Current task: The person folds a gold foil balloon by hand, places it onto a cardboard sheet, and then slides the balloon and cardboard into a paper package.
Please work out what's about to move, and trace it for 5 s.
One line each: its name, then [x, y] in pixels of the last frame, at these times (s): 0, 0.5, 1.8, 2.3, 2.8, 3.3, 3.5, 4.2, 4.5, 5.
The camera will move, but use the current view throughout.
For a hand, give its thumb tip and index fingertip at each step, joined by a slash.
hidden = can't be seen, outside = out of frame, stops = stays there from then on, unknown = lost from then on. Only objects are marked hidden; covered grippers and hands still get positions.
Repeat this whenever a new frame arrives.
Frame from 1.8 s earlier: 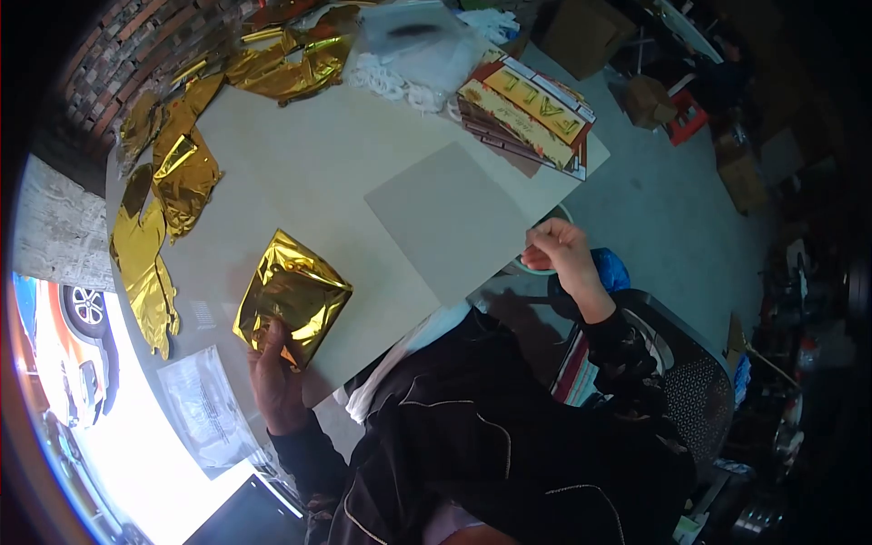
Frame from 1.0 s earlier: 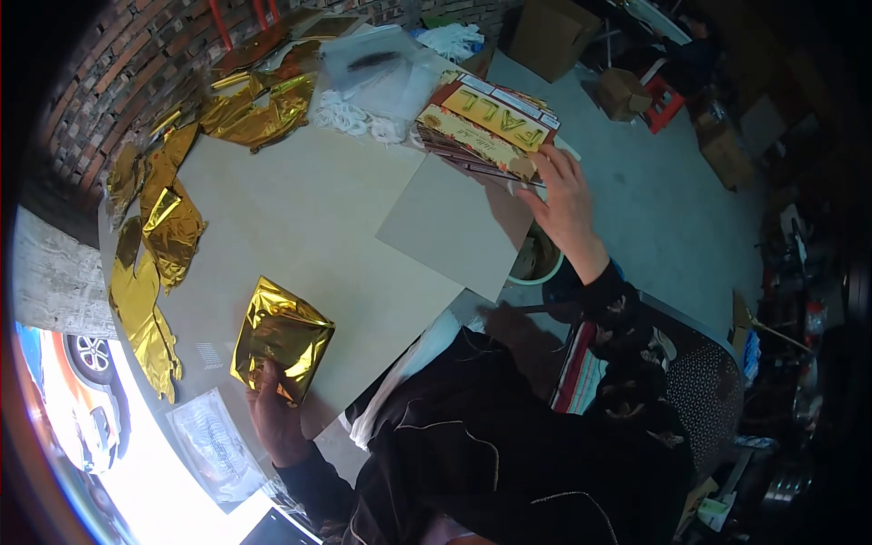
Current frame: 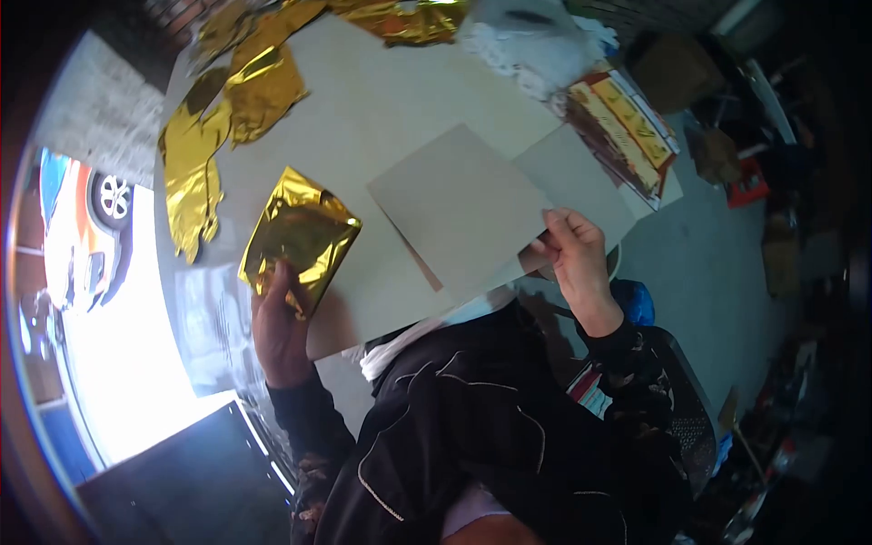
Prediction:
folded gold foil balloon: [300, 238] [288, 245] [277, 241] [264, 252] [273, 254] [276, 261] [277, 261] [259, 264] [267, 258] [320, 206]
gray-backed FALL cardboard sheet: [461, 213] [424, 218] [414, 223] [414, 273] [410, 272] [409, 272] [410, 276] [486, 157] [507, 180] [492, 200]
left hand: [279, 266]/[279, 256] [270, 270]/[273, 263] [258, 266]/[264, 259] [246, 280]/[248, 273] [257, 283]/[260, 276] [246, 286]/[266, 285] [257, 289]/[263, 282] [241, 291]/[252, 288] [249, 286]/[259, 280] [287, 230]/[311, 240]
right hand: [553, 212]/[540, 212] [510, 242]/[506, 233] [513, 232]/[511, 216] [482, 314]/[467, 280] [474, 304]/[465, 295] [472, 302]/[458, 303] [469, 306]/[460, 309] [551, 130]/[552, 133] [565, 159]/[565, 156] [552, 174]/[547, 155]

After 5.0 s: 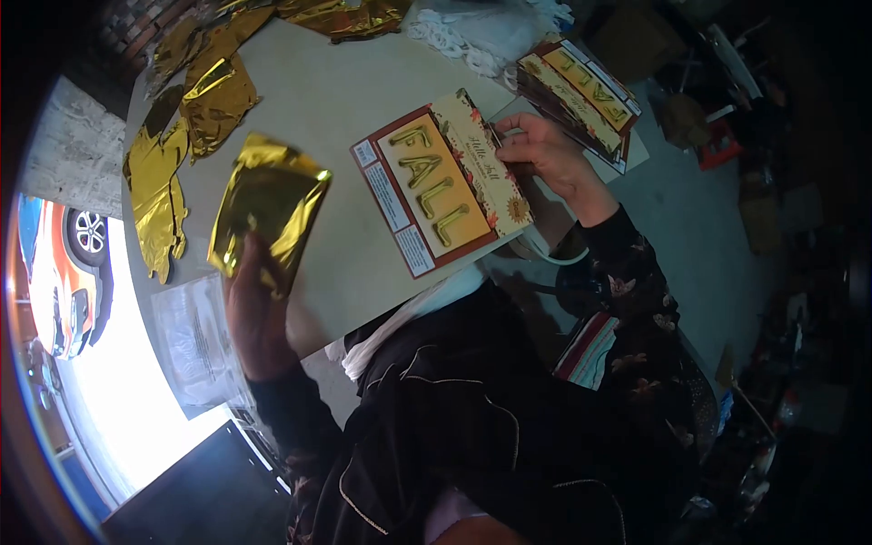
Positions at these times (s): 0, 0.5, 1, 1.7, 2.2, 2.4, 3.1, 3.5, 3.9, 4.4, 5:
folded gold foil balloon: [270, 211] [402, 156] [408, 158] [410, 157] [410, 159] [409, 159] [415, 161] [413, 162] [214, 159] [174, 239] [199, 236]
gray-backed FALL cardboard sheet: [441, 183] [426, 287] [426, 286] [426, 286] [429, 285] [426, 283] [425, 291] [423, 290] [466, 171] [341, 213] [350, 216]
left hand: [241, 239]/[265, 246] [378, 168]/[382, 159] [387, 174]/[386, 156] [385, 175]/[380, 155] [388, 175]/[382, 157] [387, 175]/[381, 157] [394, 177]/[393, 164] [394, 178]/[392, 163] [198, 195]/[199, 179] [168, 267]/[172, 253] [185, 268]/[193, 251]
right hand: [499, 149]/[493, 131] [484, 286]/[490, 272] [486, 284]/[475, 266] [467, 284]/[473, 266] [488, 287]/[496, 279] [472, 291]/[482, 282] [478, 307]/[485, 306] [497, 303]/[484, 301] [525, 240]/[517, 235] [393, 262]/[373, 223] [396, 201]/[416, 182]

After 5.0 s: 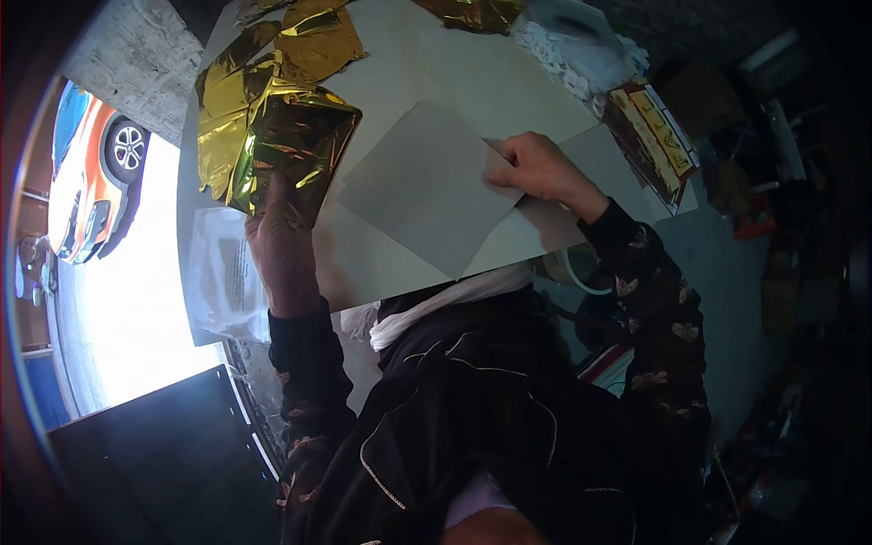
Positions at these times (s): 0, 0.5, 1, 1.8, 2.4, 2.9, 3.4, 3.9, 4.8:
folded gold foil balloon: [296, 150] [326, 126] [421, 148] [453, 100] [430, 109] [448, 139] [439, 142] [440, 140] [447, 129]
gray-backed FALL cardboard sheet: [431, 187] [513, 155] [440, 149] stops
gray-backed FALL cardboard sheet: [341, 199] [441, 239] stops
left hand: [271, 176]/[280, 163] [299, 145]/[312, 138] [397, 164]/[403, 149] [417, 108]/[419, 96] [415, 111]/[432, 106] [437, 130]/[442, 129] [442, 135]/[441, 112] [432, 108]/[438, 80] [434, 126]/[425, 89]
right hand: [491, 181]/[511, 170] [551, 212]/[545, 216] [521, 192]/[507, 176] [503, 108]/[500, 99] [484, 186]/[471, 154] [484, 134]/[472, 141] [488, 153]/[492, 110] [460, 169]/[474, 119] [455, 169]/[481, 120]

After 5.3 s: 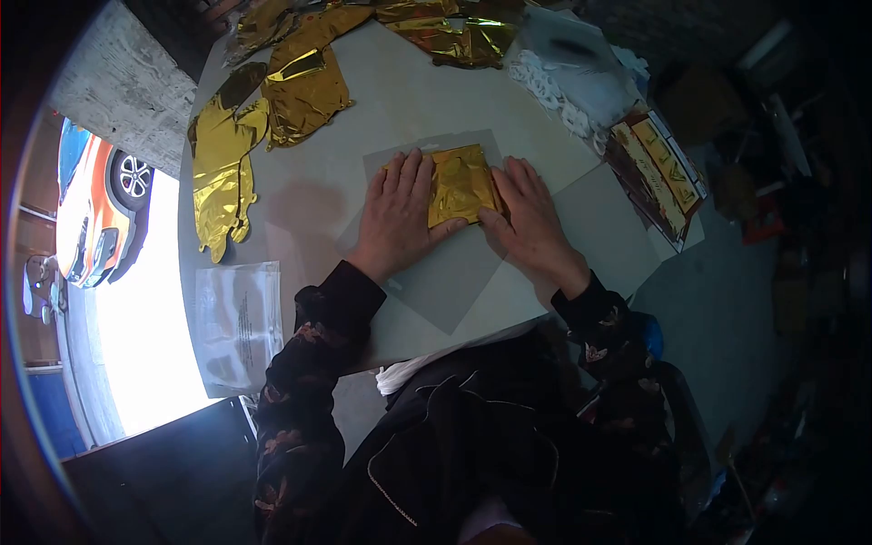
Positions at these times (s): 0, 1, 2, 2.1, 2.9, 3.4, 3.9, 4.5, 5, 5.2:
left hand: [462, 220]/[426, 158] [463, 224]/[432, 161] [483, 210]/[470, 152] [482, 209]/[471, 152] [483, 208]/[478, 160] unknown
right hand: [486, 212]/[500, 170] [500, 194]/[502, 175] [509, 190]/[495, 167] [513, 188]/[493, 166] [520, 199]/[502, 171] [520, 203]/[493, 180] [525, 208]/[492, 186] [537, 222]/[506, 211] [477, 246]/[485, 187] [479, 244]/[489, 186]

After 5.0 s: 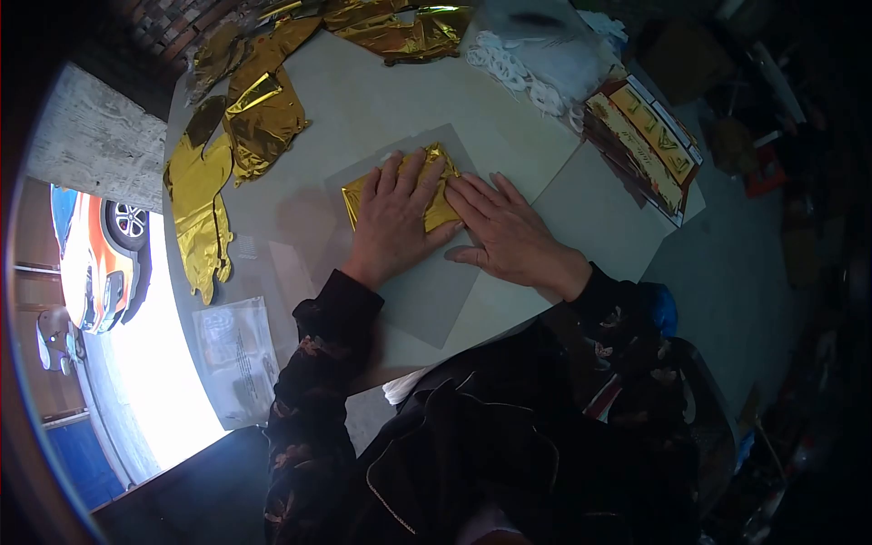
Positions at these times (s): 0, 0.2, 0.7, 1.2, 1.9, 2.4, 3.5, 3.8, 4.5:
right hand: [451, 256]/[452, 191] [453, 252]/[455, 189] [470, 189]/[459, 174] [467, 193]/[448, 198] [463, 191]/[443, 180] [471, 187]/[463, 190] [456, 166]/[434, 144] [462, 181]/[438, 146] [478, 219]/[444, 154]

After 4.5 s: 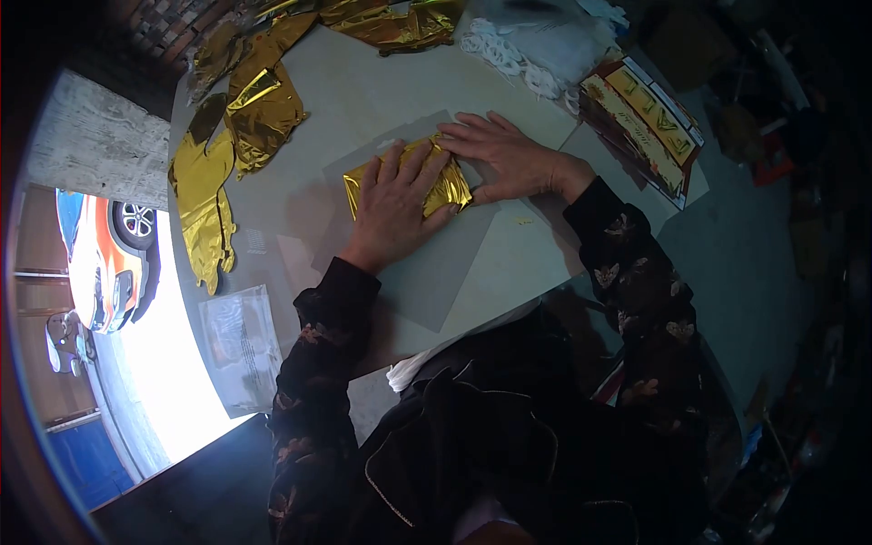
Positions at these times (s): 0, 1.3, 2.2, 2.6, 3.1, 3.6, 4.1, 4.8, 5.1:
folded gold foil balloon: [409, 183] [395, 194] [411, 195] [418, 190] [425, 203] [431, 203] [428, 206] [427, 202] [431, 212]
gray-backed FALL cardboard sheet: [406, 184] [406, 184] [418, 188] [420, 192] [425, 211] [431, 210] [431, 214] [437, 209] [445, 218]
gray-backed FALL cardboard sheet: [429, 282] [429, 282] [429, 282] [408, 281] [474, 277] [525, 243] [505, 240] [559, 206] [568, 198]
left hand: [451, 206]/[443, 152] [357, 212]/[341, 173] [401, 195]/[367, 136] [383, 170]/[364, 138] [380, 187]/[367, 156] [386, 188]/[385, 155] [387, 188]/[386, 157] [381, 190]/[379, 167] [399, 192]/[403, 167]
right hand: [474, 203]/[439, 140] [451, 194]/[436, 148] [470, 233]/[464, 197] [429, 324]/[424, 302] [513, 330]/[505, 324] [609, 256]/[603, 245] [545, 284]/[541, 261] [566, 255]/[566, 212] [497, 228]/[473, 197]

